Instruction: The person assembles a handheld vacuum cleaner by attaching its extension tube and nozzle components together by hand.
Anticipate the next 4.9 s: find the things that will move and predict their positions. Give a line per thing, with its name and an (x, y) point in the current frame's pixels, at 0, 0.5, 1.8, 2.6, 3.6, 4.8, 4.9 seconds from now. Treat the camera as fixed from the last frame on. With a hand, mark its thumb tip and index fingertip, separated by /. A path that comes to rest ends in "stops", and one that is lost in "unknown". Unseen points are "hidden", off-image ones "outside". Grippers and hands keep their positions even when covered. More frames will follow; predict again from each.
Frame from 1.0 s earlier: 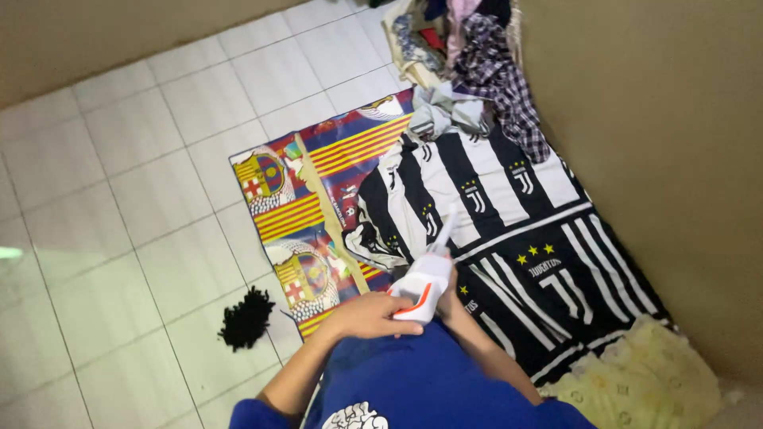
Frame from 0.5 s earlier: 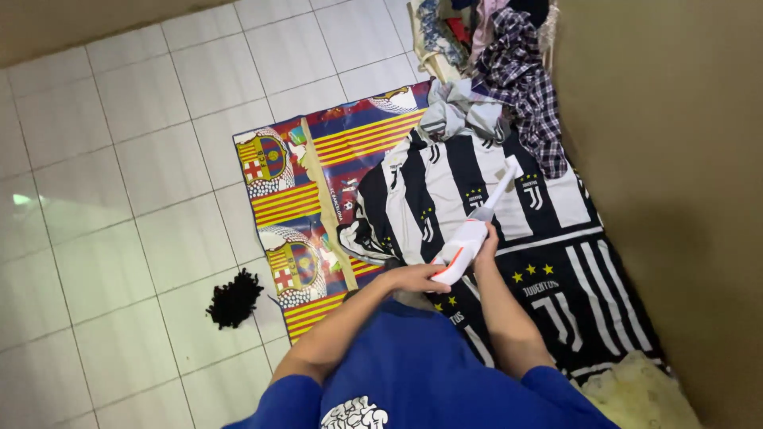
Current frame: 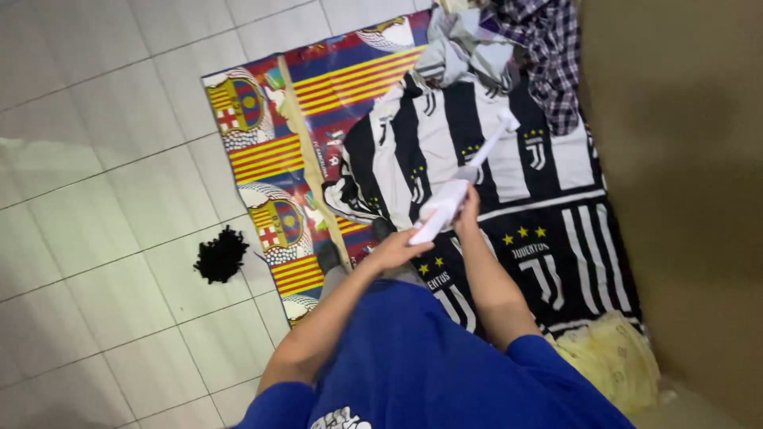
white handheld vacuum cleaner: (451, 199) (357, 221) (303, 236) (339, 294) (422, 380) (443, 383) (433, 367)
left hand: (430, 247)/(425, 239) (317, 264)/(309, 227) (268, 316)/(272, 277) (263, 307)/(281, 269) (391, 391)/(398, 375) (417, 415)/(426, 396) (406, 404)/(414, 385)
right hand: (471, 177)/(456, 175) (385, 198)/(372, 204) (323, 202)/(314, 209) (378, 271)/(358, 273) (440, 356)/(421, 337) (462, 356)/(448, 344) (449, 339)/(435, 330)

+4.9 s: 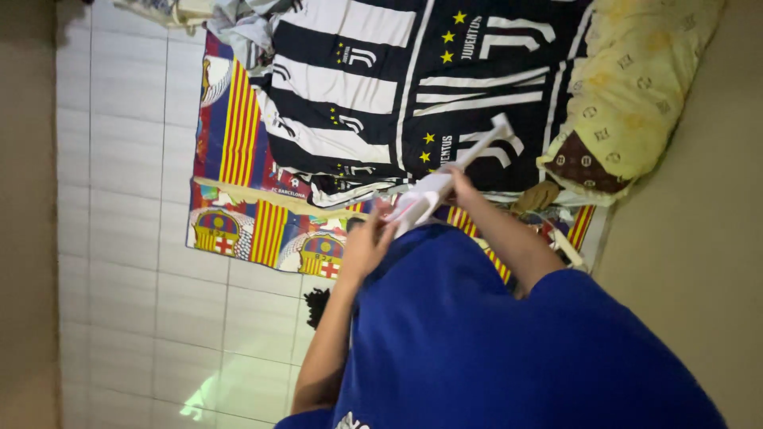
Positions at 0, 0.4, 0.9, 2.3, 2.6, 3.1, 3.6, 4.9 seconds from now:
white handheld vacuum cleaner: (434, 187) (342, 214) (330, 216) (268, 111) (308, 65) (257, 141) (226, 184) (220, 242)
left hand: (397, 223)/(392, 207) (318, 256)/(311, 271) (268, 261)/(266, 265) (207, 149)/(211, 148) (260, 103)/(261, 99) (221, 185)/(227, 186) (172, 226)/(171, 230) (142, 306)/(145, 302)
right hand: (445, 162)/(436, 171) (349, 186)/(340, 198) (350, 182)/(347, 193) (289, 89)/(295, 104) (324, 44)/(330, 58) (262, 124)/(272, 136) (248, 166)/(255, 187) (255, 202)/(255, 214)

